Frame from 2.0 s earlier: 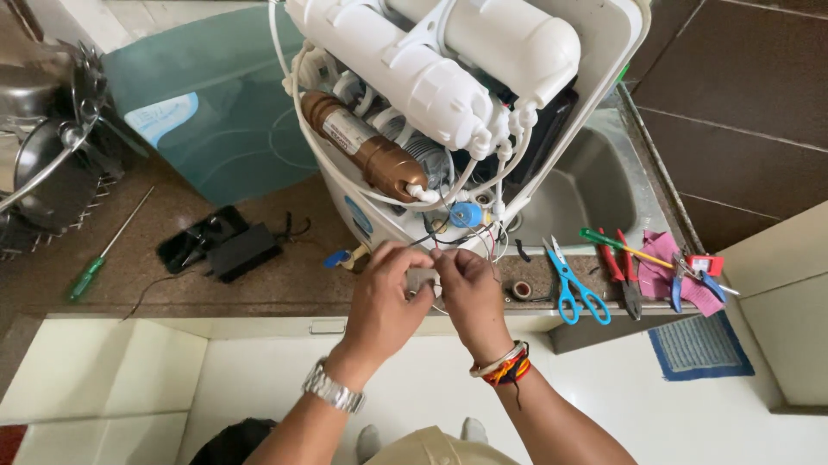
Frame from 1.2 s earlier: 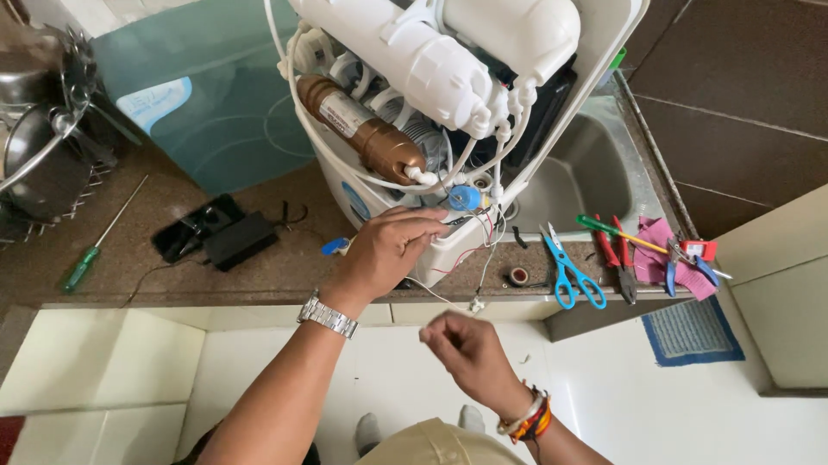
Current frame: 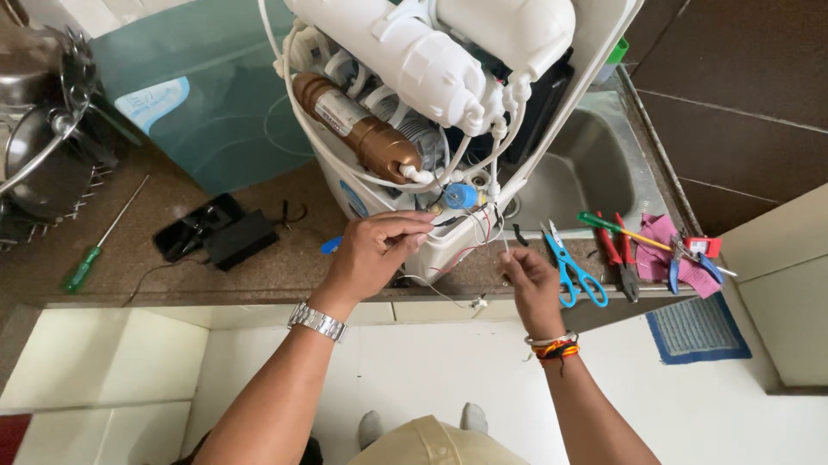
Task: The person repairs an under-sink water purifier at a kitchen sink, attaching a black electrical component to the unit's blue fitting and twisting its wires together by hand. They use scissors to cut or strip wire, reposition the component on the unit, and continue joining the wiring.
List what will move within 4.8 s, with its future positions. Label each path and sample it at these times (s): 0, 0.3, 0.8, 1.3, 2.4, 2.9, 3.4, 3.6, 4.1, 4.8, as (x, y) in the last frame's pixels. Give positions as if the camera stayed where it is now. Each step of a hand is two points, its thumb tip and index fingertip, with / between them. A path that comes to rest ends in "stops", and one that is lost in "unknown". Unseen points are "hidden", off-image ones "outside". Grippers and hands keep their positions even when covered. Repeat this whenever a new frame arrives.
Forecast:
white wire with small power socket: (477, 302) (525, 297) (472, 295) (477, 275) (501, 326) (501, 324) (482, 317) (477, 320) (481, 323) (467, 320)
thin red wire: (463, 253) (463, 253) (463, 253) (463, 253) (478, 234) (474, 247) (469, 249) (467, 251) (468, 257) (467, 245)
thin black wire: (444, 221) (447, 221) (426, 221) (429, 221) (414, 222) stops
left hand: (421, 238)/(431, 228) (425, 238)/(433, 226) (416, 243)/(425, 230) (418, 241)/(422, 229) (441, 286)/(450, 280) (453, 289)/(460, 282) (464, 296)/(470, 290) (467, 301)/(473, 297) (469, 302)/(471, 306) (467, 292)/(471, 302)
right hand: (505, 258)/(502, 255) (537, 247)/(535, 245) (484, 281)/(490, 270) (439, 295)/(434, 288) (510, 341)/(497, 322) (501, 327)/(499, 332) (490, 325)/(493, 340) (485, 331)/(490, 346) (500, 331)/(509, 345) (494, 303)/(492, 281)

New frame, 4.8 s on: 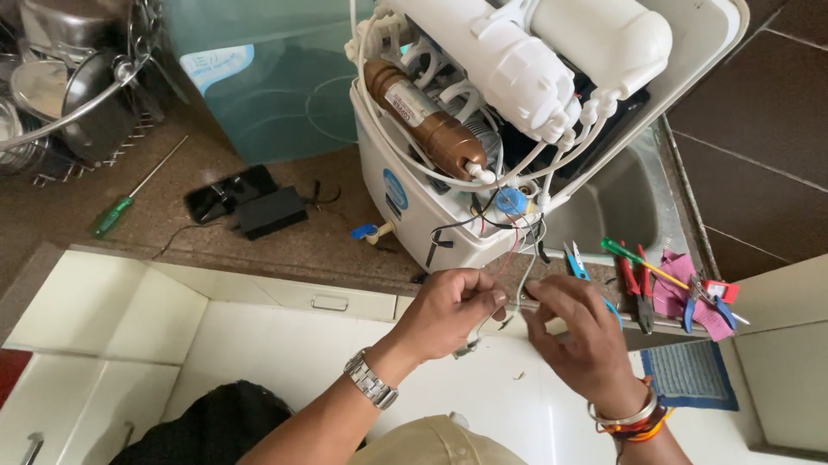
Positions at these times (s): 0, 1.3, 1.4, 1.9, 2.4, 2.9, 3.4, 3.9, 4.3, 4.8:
white wire with small power socket: (498, 325) (492, 273) (482, 309) (481, 280) (478, 289) (476, 286) (477, 264) (468, 278) (469, 274) (474, 274)
thin red wire: (508, 252) (469, 264) (471, 262) (467, 254) (457, 251) (459, 249) (451, 239) (449, 232) (447, 227) (470, 232)
thin black wire: (458, 223) (458, 223) (458, 223) (458, 223) (458, 223) (458, 223) (458, 223) (458, 223) (448, 216) (471, 202)
left hand: (503, 297)/(504, 308) (464, 290)/(476, 294) (466, 292)/(477, 296) (468, 299)/(471, 301) (463, 290)/(463, 298) (460, 285)/(461, 292) (453, 278)/(455, 285) (443, 261)/(444, 268) (434, 245)/(436, 250) (452, 215)/(454, 224)
right hand: (528, 312)/(533, 290) (493, 296)/(493, 283) (490, 300)/(490, 286) (481, 308)/(482, 302) (482, 302)/(471, 288) (486, 297)/(483, 271) (481, 296)/(475, 284) (478, 240)/(471, 222) (494, 230)/(467, 213) (482, 232)/(480, 222)

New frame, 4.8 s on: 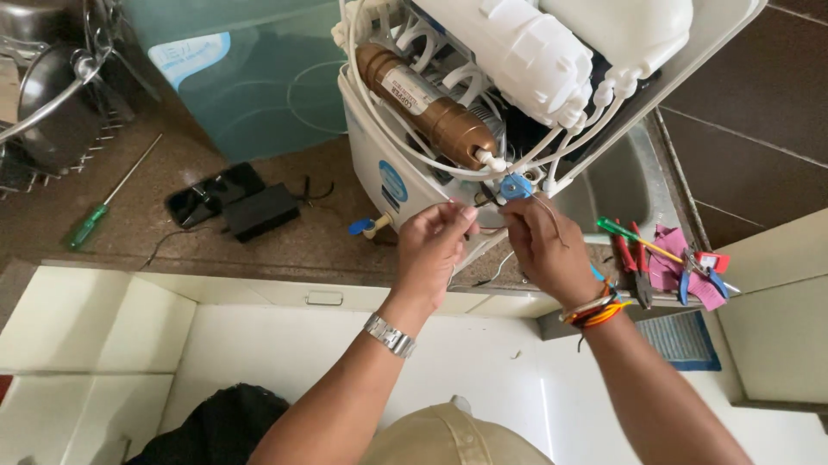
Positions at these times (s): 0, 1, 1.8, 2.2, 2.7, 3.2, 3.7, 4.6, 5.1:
white wire with small power socket: (497, 271) (494, 272) (482, 307) (488, 285) (487, 289) (480, 313) (476, 264) (495, 249) (513, 259)
thin red wire: (489, 229) (489, 230) (474, 254) (482, 260) (480, 254) (521, 245) (451, 238) (479, 229) (501, 226)
thin black wire: (486, 196) (471, 212) (498, 223) (481, 237) (481, 231) (479, 226) (464, 229) (499, 206) hidden
left hand: (470, 212)/(472, 221) (484, 244)/(480, 257) (477, 214)/(480, 209) (489, 221)/(482, 201) (474, 215)/(489, 216) (484, 282)/(488, 272) (429, 238)/(438, 243) (469, 212)/(466, 209) (492, 197)/(487, 191)
right hand: (501, 227)/(500, 218) (500, 253)/(500, 246) (498, 290)/(496, 282) (508, 285)/(508, 277) (507, 284)/(504, 275) (507, 282)/(505, 278) (491, 240)/(474, 214) (537, 211)/(539, 190) (534, 210)/(539, 174)

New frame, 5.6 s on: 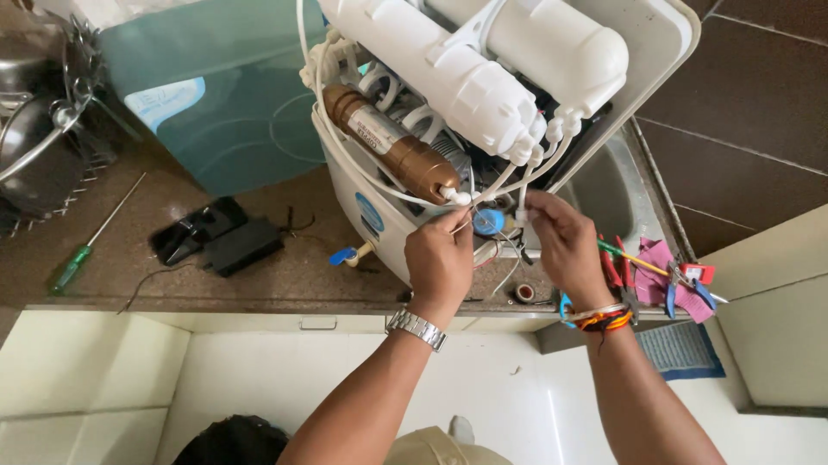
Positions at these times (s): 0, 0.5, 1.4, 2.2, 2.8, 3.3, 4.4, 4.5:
white wire with small power socket: (505, 276) (507, 276) (508, 283) (499, 292) (487, 302) (513, 311) (497, 339) (510, 343)
thin red wire: (486, 245) (495, 255) (497, 257) (500, 256) (498, 261) (511, 272) (501, 293) (502, 292)
left hand: (471, 216)/(468, 205) (475, 213)/(471, 203) (508, 251)/(494, 199) (476, 246)/(500, 211) (477, 254)/(502, 212) (482, 279)/(476, 227) (452, 253)/(473, 242) (449, 249)/(472, 242)
right hand: (540, 215)/(533, 200) (536, 208)/(507, 198) (496, 219)/(500, 214) (555, 229)/(515, 193) (545, 223)/(521, 189) (546, 250)/(529, 202) (510, 343)/(506, 340) (510, 343)/(506, 342)

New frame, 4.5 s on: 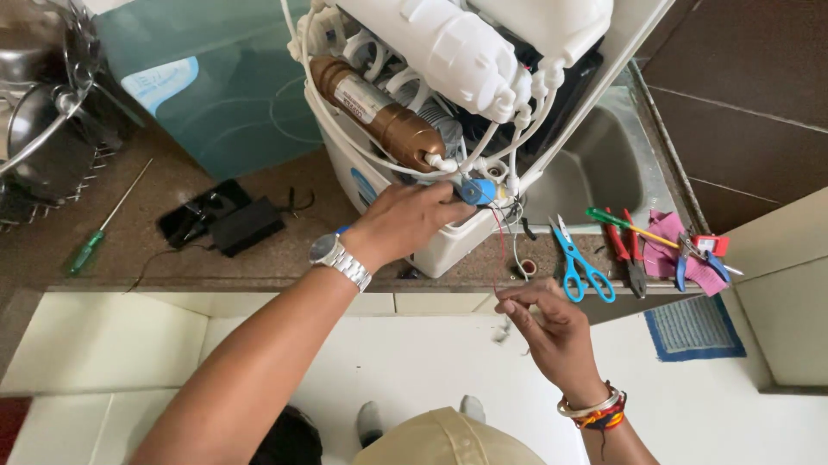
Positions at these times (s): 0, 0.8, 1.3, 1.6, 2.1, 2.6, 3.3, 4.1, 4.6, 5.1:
white wire with small power socket: (507, 307) (522, 270) (481, 288) (484, 230) (460, 229) (446, 270) (462, 274) (467, 284) (460, 272) (456, 270)
thin red wire: (498, 256) (490, 252) (496, 246) (490, 214) (465, 210) (467, 207) (471, 213) (471, 215) (471, 216) (452, 229)
thin black wire: (458, 194) (468, 185) (464, 188) (473, 206) (465, 203) (456, 201) (480, 205) (470, 209) (470, 205) (458, 200)
left hand: (443, 215)/(467, 208) (452, 210)/(450, 215) (454, 219)/(458, 216) (456, 209)/(457, 206) (447, 215)/(457, 197) (461, 204)/(464, 197) (463, 211)/(471, 210) (462, 210)/(470, 211) (464, 211)/(465, 216) (459, 213)/(462, 205)
right hand: (506, 307)/(504, 307) (479, 317)/(473, 304) (487, 302)/(483, 290) (482, 236)/(490, 216) (472, 211)/(472, 209) (477, 233)/(473, 213) (481, 219)/(502, 209) (480, 221)/(492, 208) (476, 220)/(493, 204) (489, 226)/(459, 201)

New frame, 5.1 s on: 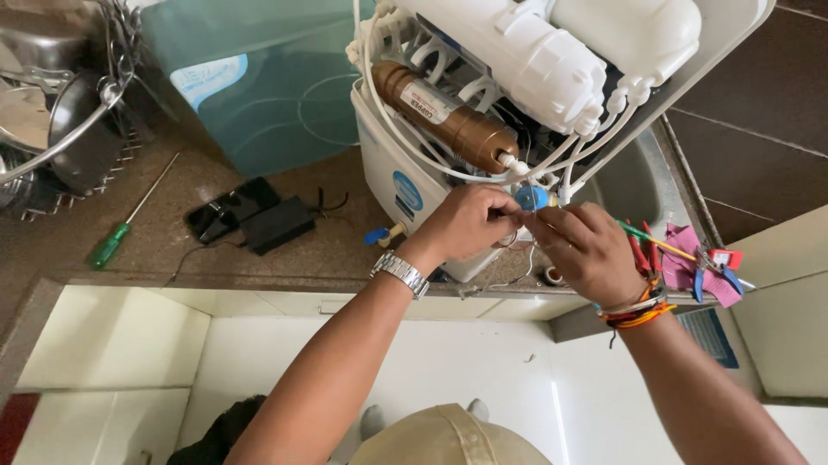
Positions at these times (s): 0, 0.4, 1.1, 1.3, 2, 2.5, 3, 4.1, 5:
white wire with small power socket: (511, 282) (508, 275) (506, 277) (513, 273) (500, 262) (509, 263) (508, 268) (498, 269) (491, 268)
left hand: (518, 226)/(518, 218) (512, 236)/(515, 224) (514, 226)/(519, 215) (515, 228)/(518, 217) (508, 230)/(514, 223) (506, 230)/(511, 227) (509, 232)/(513, 230) (512, 231)/(515, 222) (502, 234)/(514, 224)
right hand: (548, 241)/(523, 215) (533, 248)/(512, 217) (541, 229)/(532, 236) (542, 239)/(548, 220) (524, 236)/(531, 239) (541, 252)/(529, 225) (523, 241)/(529, 235) (522, 229)/(525, 237) (523, 235)/(522, 226)

